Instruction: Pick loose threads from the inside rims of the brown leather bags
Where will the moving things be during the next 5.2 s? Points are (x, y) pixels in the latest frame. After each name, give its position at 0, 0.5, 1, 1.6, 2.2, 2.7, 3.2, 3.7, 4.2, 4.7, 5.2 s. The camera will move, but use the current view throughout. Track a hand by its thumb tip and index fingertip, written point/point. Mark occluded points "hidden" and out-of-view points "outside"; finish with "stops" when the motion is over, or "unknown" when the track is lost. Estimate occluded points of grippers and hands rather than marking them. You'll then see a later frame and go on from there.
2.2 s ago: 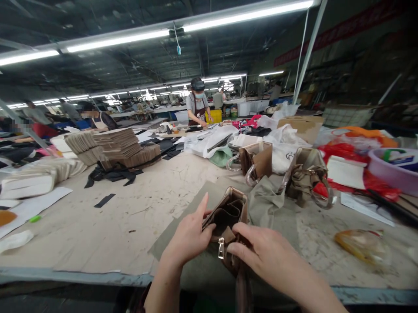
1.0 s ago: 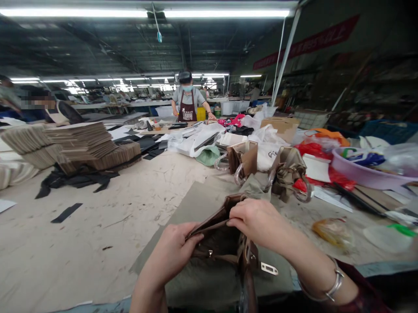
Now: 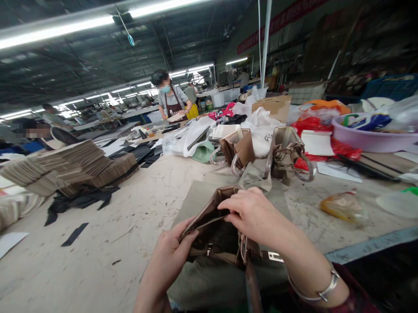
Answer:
left hand: (197, 230)/(202, 216) (198, 231)/(203, 223) (197, 232)/(204, 224) (195, 228)/(201, 219) (199, 232)/(211, 225) (209, 237)/(208, 235) (202, 237)/(211, 228) (203, 233)/(212, 229) (200, 229)/(208, 225) (202, 232)/(208, 236) (204, 229)/(206, 238)
right hand: (227, 215)/(220, 212) (226, 213)/(212, 213) (224, 220)/(221, 221) (224, 215)/(219, 220) (233, 229)/(227, 241) (232, 222)/(225, 232) (229, 220)/(224, 227) (225, 232)/(208, 236) (217, 226)/(215, 236) (217, 219)/(221, 227) (230, 218)/(228, 225)

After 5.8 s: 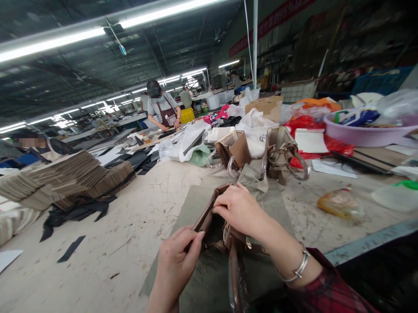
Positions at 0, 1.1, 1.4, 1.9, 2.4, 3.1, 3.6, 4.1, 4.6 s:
brown leather handbag: (219, 231) (217, 231) (216, 228) (215, 229) (218, 226) (223, 227) (221, 228) (225, 224) (224, 222)
left hand: (201, 235)/(201, 248) (202, 233)/(196, 219) (201, 232)/(203, 230) (200, 232)/(202, 231) (201, 232)/(203, 234) (203, 233)/(201, 245) (215, 205)/(214, 210) (214, 198)/(209, 206) (212, 192)/(207, 199)
right hand: (213, 208)/(216, 212) (215, 206)/(218, 209) (214, 205)/(216, 208) (214, 204)/(216, 208) (215, 201)/(217, 205) (220, 197)/(212, 193) (219, 195)/(215, 197) (232, 194)/(224, 191) (233, 196)/(225, 172)

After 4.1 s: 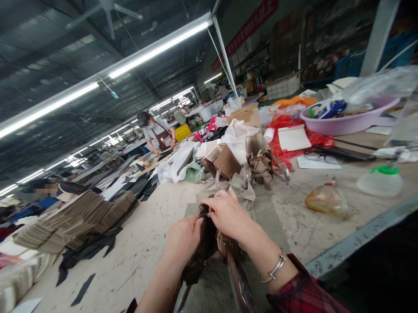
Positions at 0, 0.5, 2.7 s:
left hand: (199, 219)/(197, 226) (198, 213)/(195, 219) (206, 224)/(211, 217)
right hand: (213, 212)/(206, 211) (215, 214)/(203, 193) (216, 213)/(216, 218)

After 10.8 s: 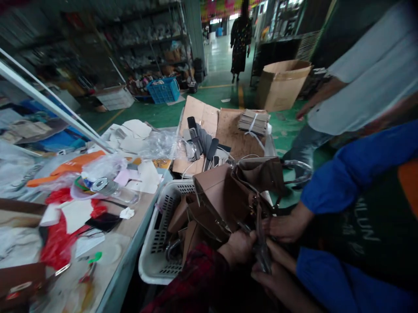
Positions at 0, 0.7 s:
left hand: (254, 254)/(256, 237) (245, 268)/(247, 245)
right hand: (250, 272)/(255, 274) (260, 303)/(262, 299)

